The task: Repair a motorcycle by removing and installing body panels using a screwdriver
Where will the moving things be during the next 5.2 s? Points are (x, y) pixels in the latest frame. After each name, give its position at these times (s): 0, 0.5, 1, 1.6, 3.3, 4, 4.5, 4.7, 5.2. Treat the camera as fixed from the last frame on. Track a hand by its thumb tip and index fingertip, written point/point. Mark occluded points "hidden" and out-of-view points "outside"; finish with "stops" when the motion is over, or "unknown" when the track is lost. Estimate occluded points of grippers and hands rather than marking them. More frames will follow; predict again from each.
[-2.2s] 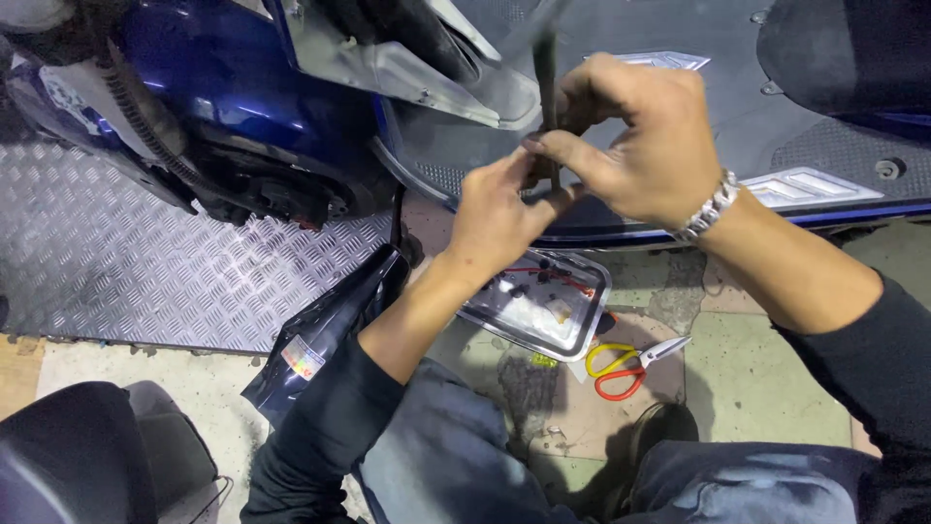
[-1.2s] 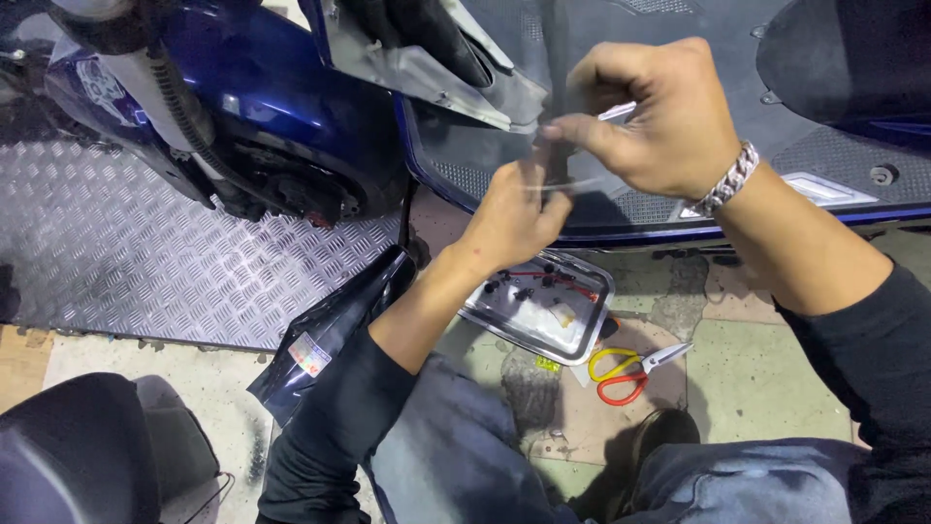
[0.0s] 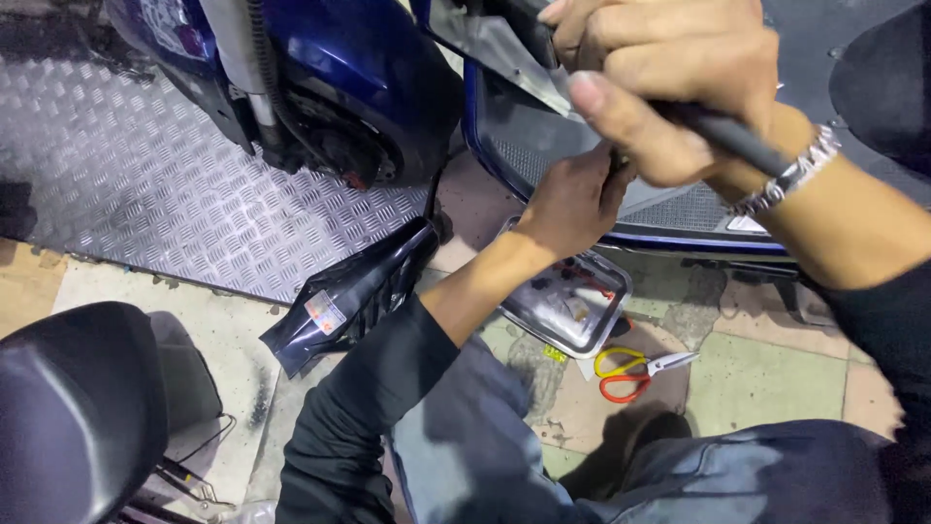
black T-handle socket wrench: (640, 109) (627, 148) (780, 281) outside hidden (928, 438) (922, 405) outside outside
left hand: (625, 179)/(623, 164) (609, 176)/(616, 174) (550, 309)/(554, 306) (559, 296)/(557, 295) (609, 471)/(625, 465) (520, 265)/(518, 256) (521, 268)/(516, 256) (552, 329)/(555, 323) outside
right hand: (574, 75)/(630, 121) (647, 143)/(653, 129) (825, 223)/(748, 241) outside/(881, 369) unknown

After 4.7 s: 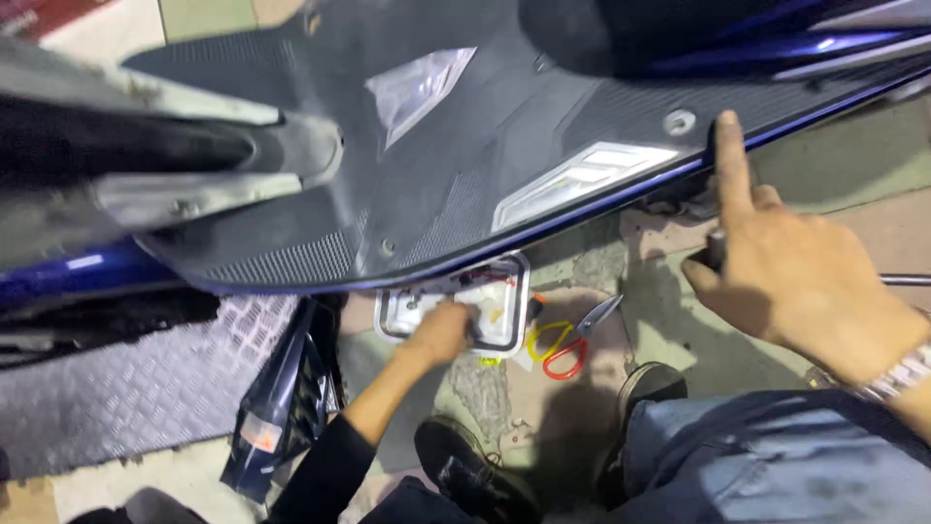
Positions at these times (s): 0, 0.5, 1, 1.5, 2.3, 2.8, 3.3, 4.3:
black T-handle socket wrench: (890, 278) outside outside outside outside (927, 293) outside outside
left hand: (464, 334)/(466, 324) (718, 171)/(708, 149) (735, 164)/(726, 156) (731, 176)/(734, 170) (718, 175)/(713, 172) (695, 160)/(679, 151) (688, 218)/(740, 147) (688, 108)/(664, 114)
right hand: (691, 260)/(738, 112) (724, 303)/(762, 167) (719, 303)/(753, 168) (721, 305)/(759, 169) (690, 302)/(751, 174) (679, 287)/(726, 151) unknown

